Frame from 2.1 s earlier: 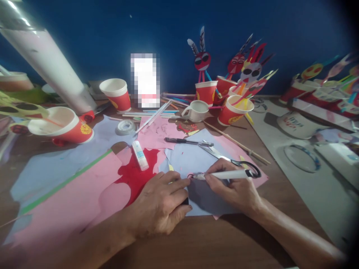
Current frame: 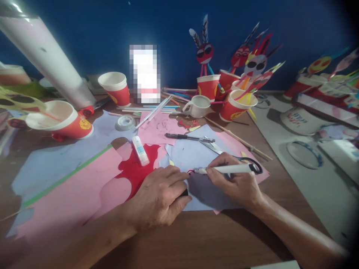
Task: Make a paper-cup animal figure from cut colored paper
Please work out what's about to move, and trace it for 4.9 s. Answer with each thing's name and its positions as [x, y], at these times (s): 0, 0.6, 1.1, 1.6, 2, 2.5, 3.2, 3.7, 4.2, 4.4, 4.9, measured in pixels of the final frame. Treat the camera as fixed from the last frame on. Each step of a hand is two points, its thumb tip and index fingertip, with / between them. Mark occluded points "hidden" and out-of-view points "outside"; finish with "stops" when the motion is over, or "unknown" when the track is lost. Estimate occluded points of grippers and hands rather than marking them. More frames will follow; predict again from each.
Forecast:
white marker pen: [225, 170] [225, 171] [229, 167] [236, 160] [226, 166] [223, 172] [220, 172] [221, 171] [222, 172] [224, 169] [225, 170]
right hand: [208, 168]/[211, 173] [207, 169]/[210, 175] [210, 165]/[214, 170] [217, 159]/[215, 157] [207, 164]/[209, 170] [202, 167]/[206, 171] [201, 168]/[204, 171] [201, 166]/[204, 171] [202, 167]/[204, 171] [204, 166]/[206, 169] [205, 165]/[207, 169]

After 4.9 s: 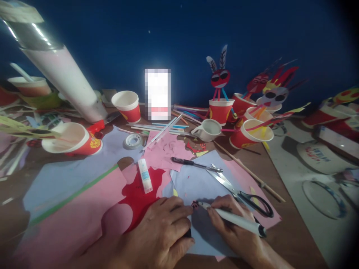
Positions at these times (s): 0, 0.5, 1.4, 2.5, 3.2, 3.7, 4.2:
white marker pen: [233, 218] [233, 218] [250, 215] [292, 217] [274, 268] outside [257, 232]
left hand: [191, 241]/[190, 237] [191, 240]/[191, 236] [187, 238]/[192, 232] [208, 228]/[213, 231] unknown
right hand: [211, 206]/[213, 212] [212, 207]/[214, 212] [229, 205]/[227, 197] [279, 212]/[263, 200] [246, 250]/[243, 247] outside/[212, 251] [238, 226]/[230, 218]

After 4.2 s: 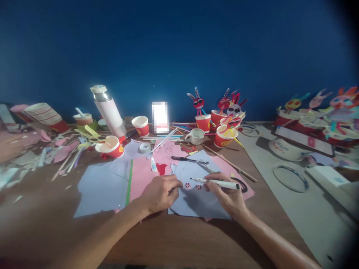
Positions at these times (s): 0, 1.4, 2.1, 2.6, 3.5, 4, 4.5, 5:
white marker pen: [219, 183] [208, 184] [208, 185] [210, 184] [222, 176] [233, 174] [235, 177] [231, 179]
left hand: [176, 188]/[184, 190] [180, 194]/[185, 194] [180, 194]/[184, 195] [179, 194]/[184, 194] [170, 173]/[175, 175] [188, 177]/[187, 181] [194, 168]/[196, 174] [198, 170]/[200, 176]
right hand: [208, 181]/[205, 180] [200, 185]/[201, 188] [200, 185]/[201, 189] [202, 185]/[203, 188] [211, 173]/[211, 176] [221, 172]/[221, 174] [229, 173]/[225, 177] [219, 176]/[216, 181]

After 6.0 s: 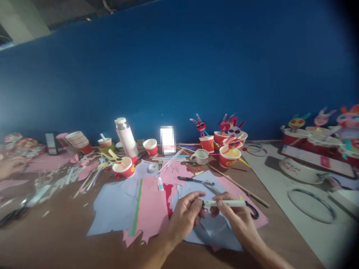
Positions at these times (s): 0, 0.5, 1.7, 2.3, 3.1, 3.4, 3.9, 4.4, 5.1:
white marker pen: [225, 203] [237, 192] [253, 206] stops
small pink paper circle with paw print: [197, 208] [197, 208] hidden [185, 209] hidden hidden [193, 213] stops
left hand: [200, 197]/[204, 195] [178, 201]/[181, 208] [177, 202]/[181, 209] [180, 204]/[181, 207] [178, 203]/[184, 208] [182, 209]/[187, 214] [184, 214]/[191, 213] stops
right hand: [219, 199]/[215, 200] [242, 212]/[233, 195] [197, 206]/[193, 209] [186, 200]/[185, 201] [195, 201]/[193, 206] [196, 211]/[191, 212] [207, 206]/[205, 206] [207, 206]/[205, 208] [201, 203]/[198, 205]

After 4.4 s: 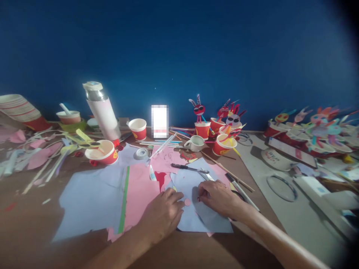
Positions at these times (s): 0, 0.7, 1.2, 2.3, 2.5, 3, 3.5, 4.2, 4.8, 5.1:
red paper cup with red and yellow animal figure: [224, 145] [224, 145] [224, 145] [224, 145] [224, 145] [224, 145] [224, 145] [225, 145] [206, 171] [197, 170]
left hand: [181, 209]/[188, 206] [182, 210]/[189, 208] [182, 208]/[188, 207] [183, 210]/[190, 210] [186, 213]/[186, 217] [200, 204]/[197, 214] [194, 208]/[189, 222] [189, 202]/[184, 214] [188, 199]/[182, 212] [183, 190]/[177, 205]
right hand: [203, 197]/[201, 198] [199, 195]/[196, 197] [201, 204]/[197, 205] [207, 202]/[203, 205] [212, 204]/[207, 206] [211, 205]/[207, 208] [224, 178]/[220, 181] [230, 149]/[231, 146] [215, 179]/[215, 173] [203, 176]/[204, 172]

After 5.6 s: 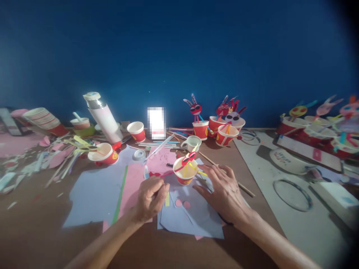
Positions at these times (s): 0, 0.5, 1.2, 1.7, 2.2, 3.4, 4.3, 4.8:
white glue stick: [146, 173] [146, 173] [146, 173] [146, 173] [147, 175] [127, 174] [212, 210] [228, 264]
left hand: [165, 185]/[161, 201] [181, 208]/[178, 222] [183, 227]/[188, 222] [170, 221]/[173, 222] [144, 170]/[151, 162] [124, 175]/[130, 172] [206, 217]/[199, 224] outside
right hand: [198, 184]/[199, 169] [195, 203]/[194, 210] [239, 193]/[234, 194] [186, 213]/[184, 221] [187, 218]/[188, 230] [187, 221]/[186, 228] [209, 218]/[204, 208] unknown

